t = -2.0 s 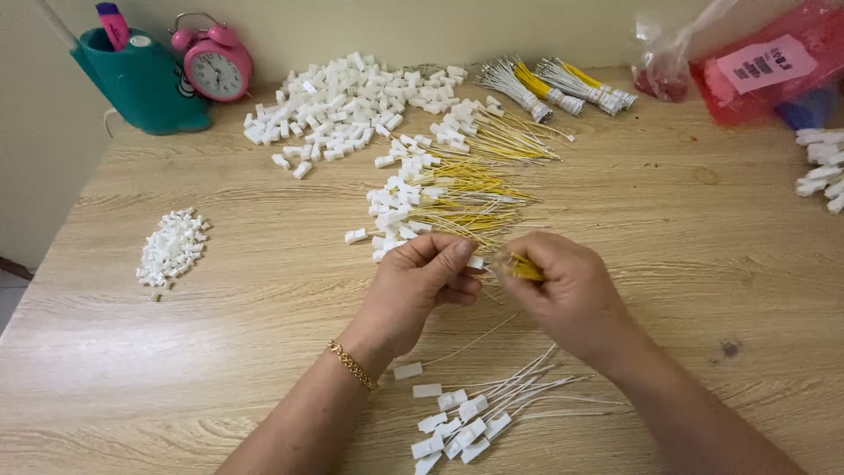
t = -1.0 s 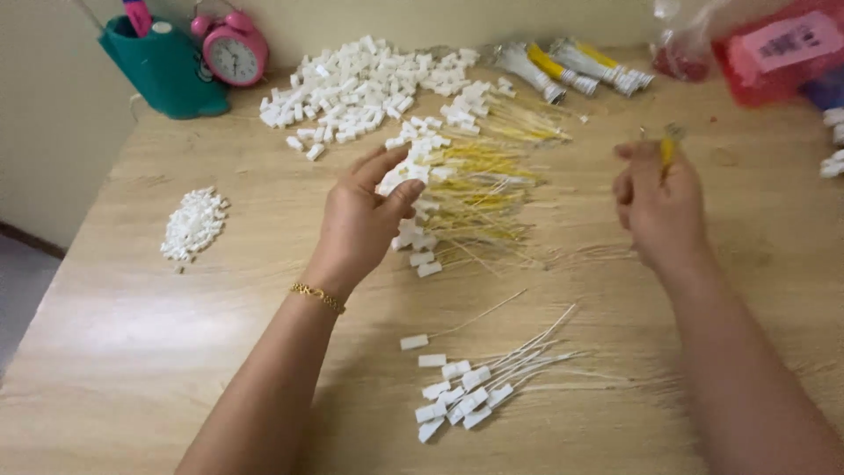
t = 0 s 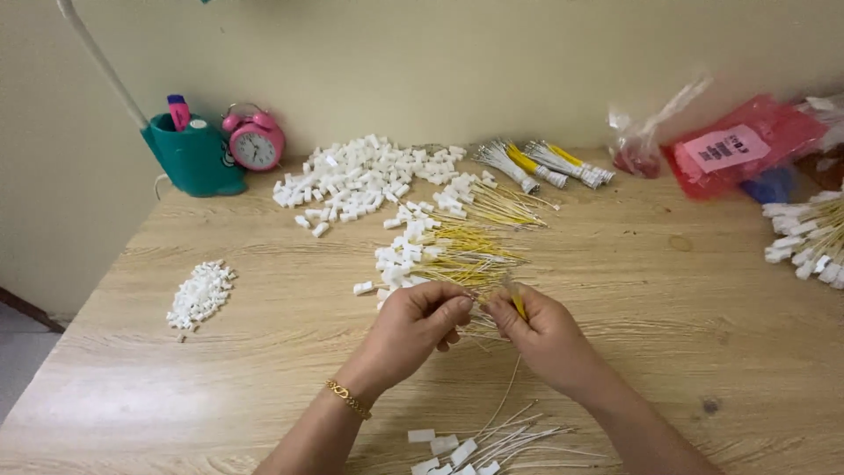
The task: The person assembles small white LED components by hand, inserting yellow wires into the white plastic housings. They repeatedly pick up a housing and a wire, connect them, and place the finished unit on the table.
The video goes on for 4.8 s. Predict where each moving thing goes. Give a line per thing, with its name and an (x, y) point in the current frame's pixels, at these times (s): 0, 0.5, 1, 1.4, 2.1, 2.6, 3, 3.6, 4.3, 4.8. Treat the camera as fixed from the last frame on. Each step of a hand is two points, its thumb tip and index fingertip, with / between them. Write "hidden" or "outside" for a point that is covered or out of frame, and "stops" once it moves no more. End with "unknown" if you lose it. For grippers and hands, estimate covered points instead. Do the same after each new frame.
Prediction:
bundle of yellow wires: (517, 303) (511, 308) (514, 314) (515, 309) (509, 321) (528, 308) (518, 317) (512, 325) stops
white housing with white wire: (468, 300) (457, 308) (466, 313) (466, 312) (463, 313) (463, 312) (462, 313) (462, 317) stops
left hand: (466, 303)/(475, 310) (456, 306)/(465, 308) (460, 308)/(468, 305) (464, 312)/(471, 305) (459, 315)/(469, 317) (457, 311)/(463, 305) (450, 306)/(462, 303) (453, 299)/(466, 312) (459, 304)/(465, 320) (457, 304)/(460, 322)
right hand: (490, 304)/(494, 321) (488, 298)/(488, 327) (486, 317)/(481, 314) (487, 310)/(480, 313) (479, 322)/(474, 307) (501, 304)/(494, 302) (491, 316)/(489, 308) (486, 321)/(480, 312) (490, 321)/(489, 322) (484, 318)/(491, 334)

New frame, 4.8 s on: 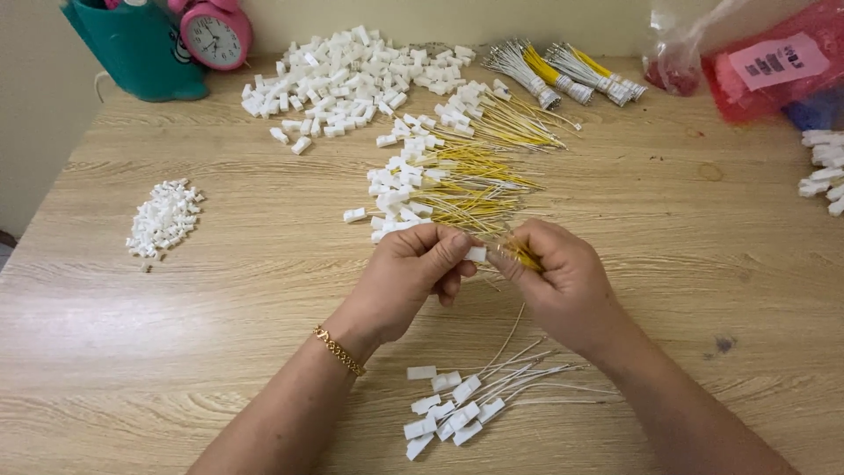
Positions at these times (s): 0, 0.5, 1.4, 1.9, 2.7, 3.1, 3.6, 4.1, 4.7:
bundle of yellow wires: (525, 257) (689, 158) (581, 208) (574, 211) (526, 252) (533, 244) (546, 240) (538, 252) (540, 258)
white housing with white wire: hidden hidden (482, 314) (479, 285) (476, 245) (480, 243) (477, 242) (475, 251) (467, 245)
left hand: (466, 234)/(467, 254) (438, 228)/(409, 157) (494, 321)/(490, 326) (471, 223)/(477, 220) (476, 243)/(480, 237) (476, 240)/(482, 238) (468, 239)/(483, 228) (462, 255)/(476, 238) (452, 220)/(477, 234)
right hand: (496, 251)/(503, 268) (668, 142)/(636, 148) (537, 204)/(551, 230) (533, 203)/(529, 221) (497, 255)/(488, 240) (496, 248)/(493, 233) (503, 251)/(503, 236) (518, 254)/(509, 233) (517, 261)/(507, 237)

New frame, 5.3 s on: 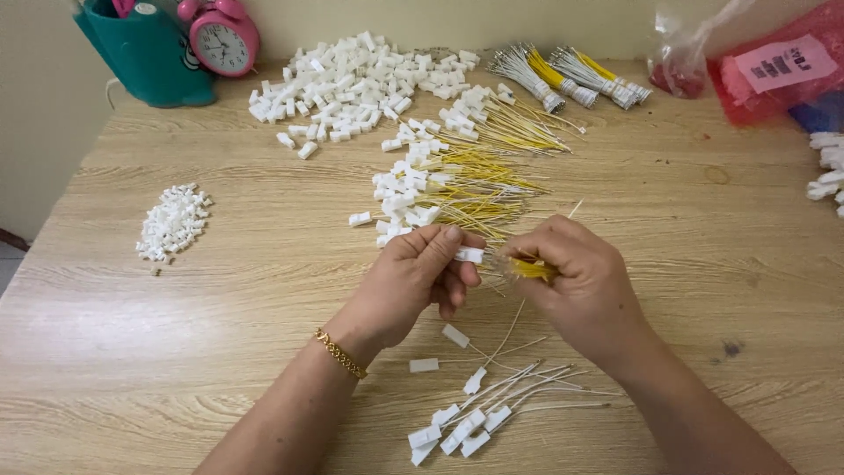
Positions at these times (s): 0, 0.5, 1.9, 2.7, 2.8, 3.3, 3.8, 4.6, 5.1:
bundle of yellow wires: (530, 269) (535, 257) (536, 256) (538, 247) (535, 251) (531, 255) (531, 262) (536, 253) (533, 259)
white housing with white wire: (470, 255) (478, 253) (483, 253) stops
left hand: (456, 228)/(480, 243) (459, 228)/(486, 244) (474, 245)/(484, 242) stops
right hand: (512, 269)/(498, 256) (511, 258)/(509, 251) (504, 254)/(509, 258) (509, 251)/(509, 260) (508, 255)/(508, 265) (500, 252)/(503, 266) (504, 255)/(503, 261) (513, 240)/(508, 261) (510, 245)/(503, 264)

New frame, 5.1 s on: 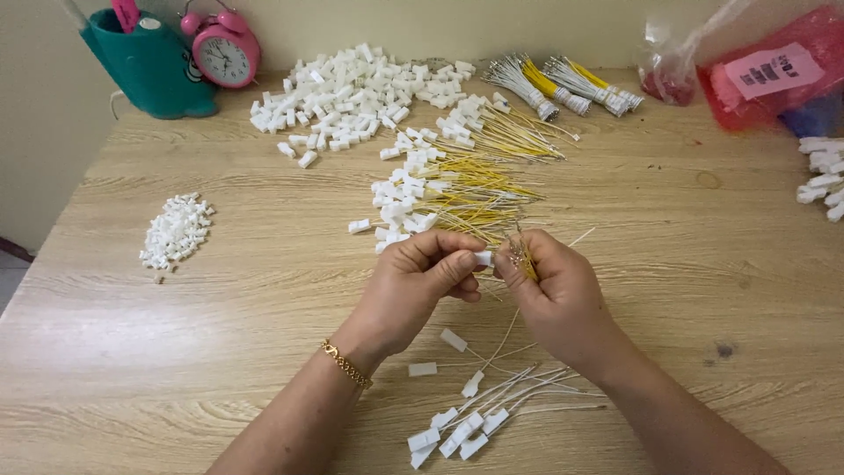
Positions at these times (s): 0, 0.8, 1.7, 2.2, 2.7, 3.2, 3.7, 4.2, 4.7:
bundle of yellow wires: (526, 263) (544, 248) (514, 259) (527, 250) (530, 254) (531, 257) (524, 260) (521, 263) (516, 264)
white housing with white wire: (483, 259) (479, 257) (459, 261) (466, 253) (470, 257) (478, 260) (482, 264) stops
left hand: (470, 254)/(480, 245) (472, 248)/(481, 242) (475, 263)/(475, 264) (458, 240)/(473, 247) (459, 244)/(473, 247) (470, 258)/(475, 248) (473, 256)/(478, 253) stops
right hand: (503, 249)/(497, 268) (517, 240)/(512, 254) (494, 268)/(495, 267) (499, 258)/(497, 261) (500, 261)/(501, 264) (500, 263)/(505, 267) (497, 259)/(494, 271) (498, 264)/(499, 272) (497, 270)/(497, 275)

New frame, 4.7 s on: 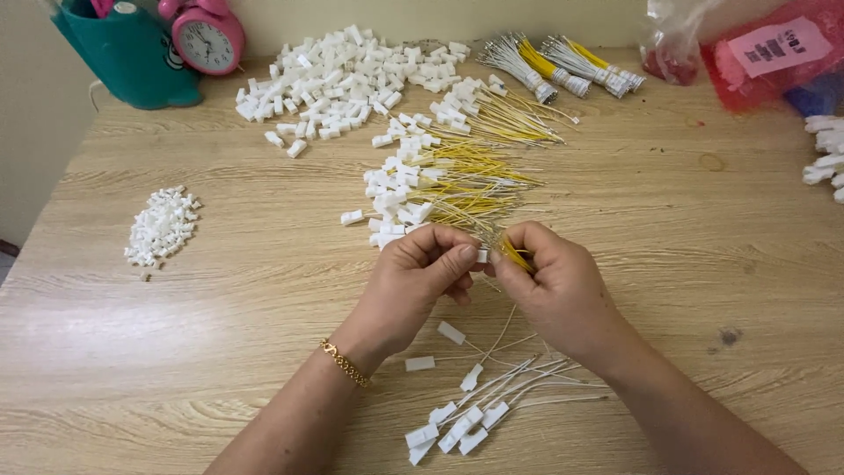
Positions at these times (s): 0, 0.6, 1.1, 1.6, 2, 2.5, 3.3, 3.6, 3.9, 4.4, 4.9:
bundle of yellow wires: (514, 255) (605, 176) (629, 168) (598, 182) (590, 187) (536, 238) (519, 236) (527, 238) (528, 247) (528, 247) (528, 254)
white housing with white wire: (480, 256) (424, 214) hidden hidden hidden hidden hidden hidden hidden hidden hidden
white housing with white wire: (471, 377) (471, 377) (471, 377) hidden hidden hidden (460, 240) stops
left hand: (472, 247)/(476, 246) (430, 214)/(432, 205) (451, 333)/(454, 327) (497, 382)/(473, 351) (475, 349)/(467, 359) (462, 279)/(463, 279) (464, 241)/(463, 243) (460, 240)/(467, 238) (459, 251)/(472, 229) (451, 237)/(462, 225) (452, 239)/(465, 227)
right hand: (494, 261)/(495, 266) (573, 171)/(552, 184) (595, 164)/(581, 185) (568, 180)/(553, 197) (562, 189)/(549, 207) (509, 233)/(500, 236) (498, 235)/(492, 253) (501, 248)/(499, 245) (504, 249)/(501, 249) (505, 249)/(501, 253) (508, 252)/(504, 243)

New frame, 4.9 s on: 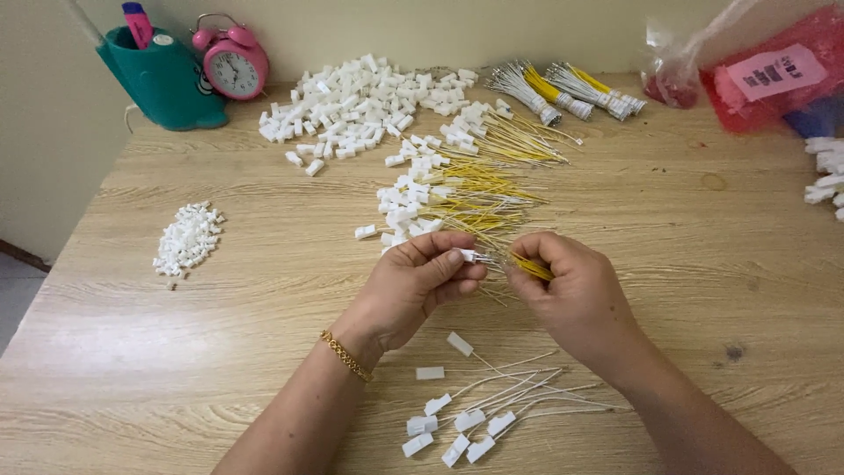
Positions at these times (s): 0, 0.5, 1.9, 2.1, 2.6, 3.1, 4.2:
bundle of yellow wires: (531, 268) (529, 268) (594, 208) (560, 230) (522, 262) (535, 254) (529, 267)
white housing with white wire: (459, 343) (459, 343) (461, 333) (467, 289) (468, 258) (466, 252) (471, 263)
left hand: (460, 254)/(472, 242) (467, 260)/(476, 244) (460, 344)/(465, 334) (470, 297)/(480, 279) (470, 258)/(473, 255) (455, 245)/(469, 238) (463, 241)/(477, 251)
right hand: (512, 266)/(509, 257) (507, 272)/(506, 264) (568, 205)/(557, 234) (533, 225)/(530, 252) (495, 263)/(498, 277) (512, 255)/(506, 268) (509, 268)/(510, 285)

